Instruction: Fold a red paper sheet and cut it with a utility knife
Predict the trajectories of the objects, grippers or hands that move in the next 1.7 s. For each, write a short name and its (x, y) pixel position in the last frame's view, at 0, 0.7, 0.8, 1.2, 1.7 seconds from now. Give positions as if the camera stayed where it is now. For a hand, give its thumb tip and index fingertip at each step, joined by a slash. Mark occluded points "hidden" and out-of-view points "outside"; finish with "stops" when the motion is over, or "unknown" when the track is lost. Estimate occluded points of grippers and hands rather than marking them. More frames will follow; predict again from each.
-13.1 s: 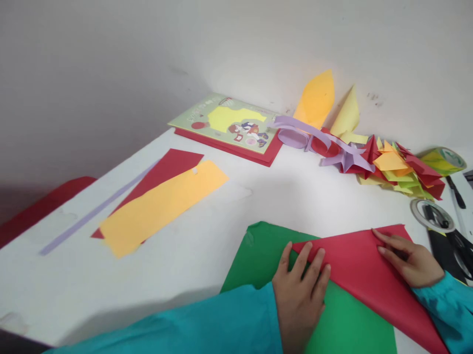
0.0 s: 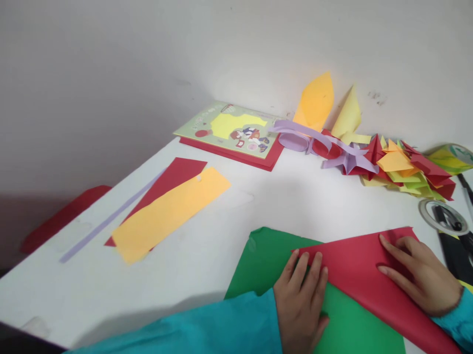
left hand: (330, 319)/(329, 268) (332, 320)/(329, 270) (332, 321)/(328, 270) (325, 312)/(328, 271) (328, 320)/(327, 278)

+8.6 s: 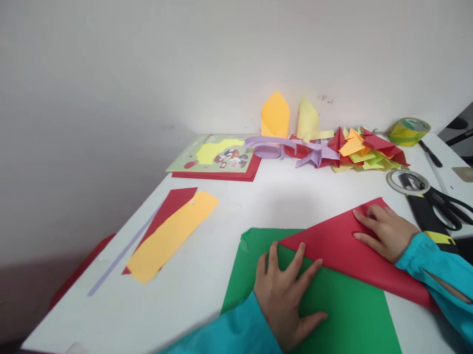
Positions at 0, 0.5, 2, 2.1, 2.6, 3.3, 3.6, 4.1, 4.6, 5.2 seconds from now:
folded red paper sheet: (351, 252) (350, 251) (347, 244) (348, 244) (348, 245) (350, 244) (351, 244) (351, 244) (349, 239) (327, 226)
left hand: (318, 317)/(321, 260) (318, 315)/(318, 258) (335, 309)/(333, 259) (330, 303)/(331, 258) (343, 329)/(342, 265) (338, 332)/(356, 277) (348, 329)/(362, 282) (367, 337)/(372, 288) (364, 297)/(382, 286) (331, 264)/(340, 258)
right hand: (356, 231)/(353, 213) (356, 232)/(353, 212) (352, 233)/(352, 212) (352, 233)/(351, 212) (353, 230)/(351, 213) (353, 231)/(349, 212) (353, 230)/(349, 212) (354, 230)/(349, 212) (354, 229)/(348, 211) (334, 215)/(332, 201)

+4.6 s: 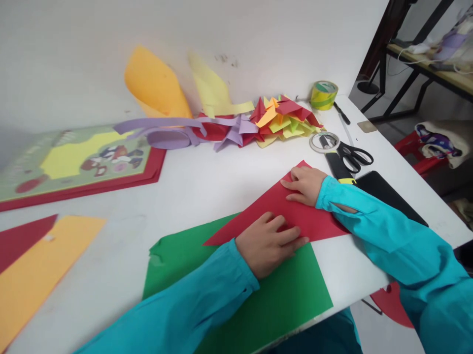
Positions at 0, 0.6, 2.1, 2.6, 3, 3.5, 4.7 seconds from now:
folded red paper sheet: (281, 208) (258, 203) (246, 201) (246, 201) (246, 202) (246, 201) (254, 203)
left hand: (295, 253)/(308, 237) (261, 238)/(272, 229) (292, 264)/(302, 223) (301, 266)/(311, 226) (294, 264)/(300, 228) (298, 264)/(306, 227) (239, 249)/(244, 222)
right hand: (286, 198)/(280, 183) (265, 190)/(264, 177) (253, 185)/(250, 174) (253, 184)/(250, 174) (253, 184)/(250, 174) (253, 187)/(250, 174) (255, 193)/(252, 174)

